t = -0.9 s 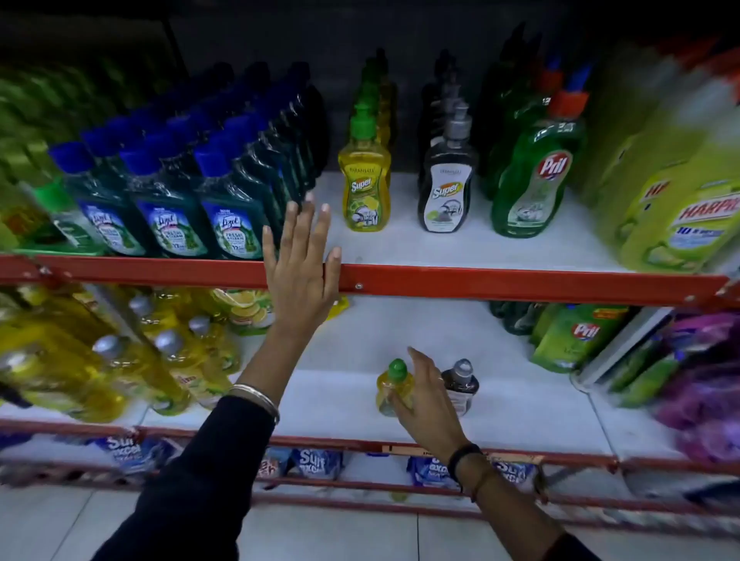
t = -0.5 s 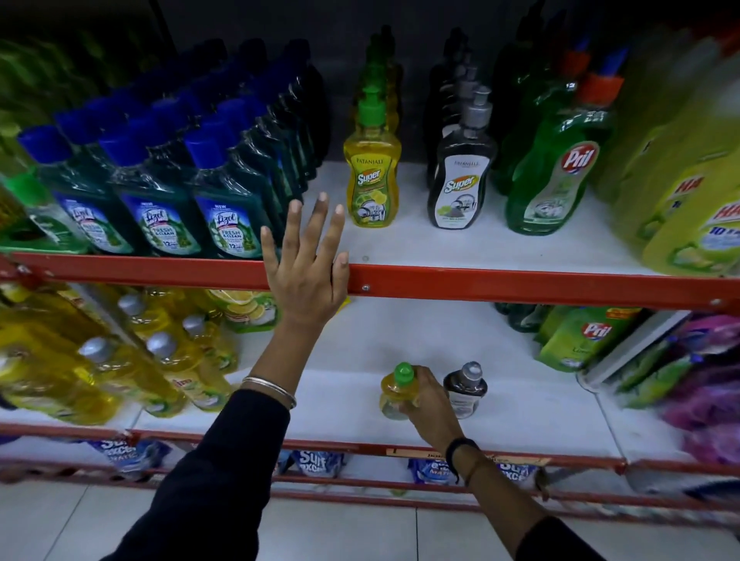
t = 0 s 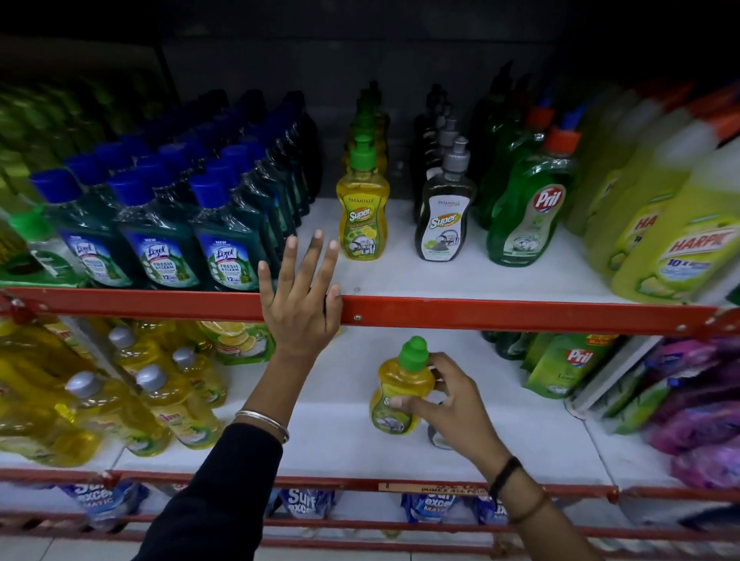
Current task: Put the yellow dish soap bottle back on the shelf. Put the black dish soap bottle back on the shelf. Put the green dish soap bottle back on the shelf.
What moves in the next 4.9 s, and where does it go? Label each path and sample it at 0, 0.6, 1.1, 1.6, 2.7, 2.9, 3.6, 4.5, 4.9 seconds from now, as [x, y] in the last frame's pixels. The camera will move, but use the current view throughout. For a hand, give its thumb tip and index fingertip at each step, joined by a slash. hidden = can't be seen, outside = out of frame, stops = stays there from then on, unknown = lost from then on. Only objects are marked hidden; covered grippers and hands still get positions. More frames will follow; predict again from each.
yellow dish soap bottle with green cap: [400, 391] [392, 222] [364, 235] [373, 234] stops
black dish soap bottle with grey cap: [439, 433] [439, 433] [439, 433] [439, 433] [497, 302] [489, 229] [453, 239] stops
left hand: [331, 275]/[325, 233] [327, 274]/[320, 231] [331, 275]/[321, 232] [325, 276]/[318, 233] [323, 277]/[313, 232] [324, 275]/[314, 231] [352, 265]/[317, 220] [423, 238]/[390, 185] [420, 240]/[390, 186]
right hand: [391, 400]/[406, 367] [381, 209]/[404, 183] [348, 226]/[375, 200] [446, 350]/[451, 335] [492, 293]/[508, 253] [480, 218]/[511, 180] [484, 252]/[505, 216] outside outside

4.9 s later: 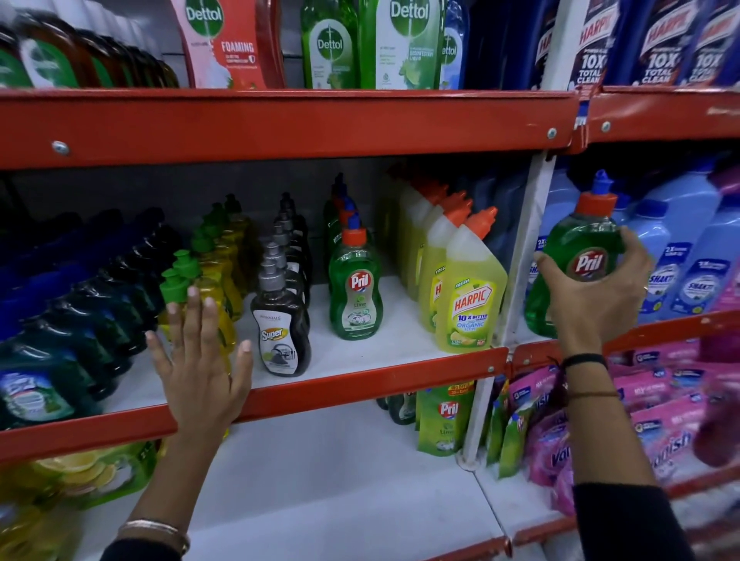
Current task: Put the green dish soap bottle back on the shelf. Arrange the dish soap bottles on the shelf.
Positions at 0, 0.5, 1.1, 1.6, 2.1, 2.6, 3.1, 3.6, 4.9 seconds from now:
yellow dish soap bottle with green cap: [179, 333] [179, 333] [179, 333] [179, 333] [179, 333] [179, 333] [179, 333] [179, 333] [160, 346]
black dish soap bottle with grey cap: [280, 326] [280, 326] [280, 326] [280, 326] [280, 326] [280, 326] [276, 330] [274, 333] [253, 334]
green Pril dish soap bottle: [576, 264] [407, 276] [356, 307] stops
left hand: [240, 334]/[198, 293] [239, 334]/[198, 293] [239, 337]/[206, 297] [342, 326]/[327, 296] [319, 323]/[327, 285] [249, 345]/[258, 313] [212, 331]/[248, 294] [203, 338]/[239, 300] [48, 355]/[142, 310]
right hand: [542, 250]/[621, 229] [378, 267]/[450, 226] [327, 295]/[384, 270] [422, 297]/[387, 295] [424, 300]/[383, 302] [361, 351]/[342, 327] [313, 320]/[299, 305] [317, 323]/[301, 311] [206, 326]/[201, 310]

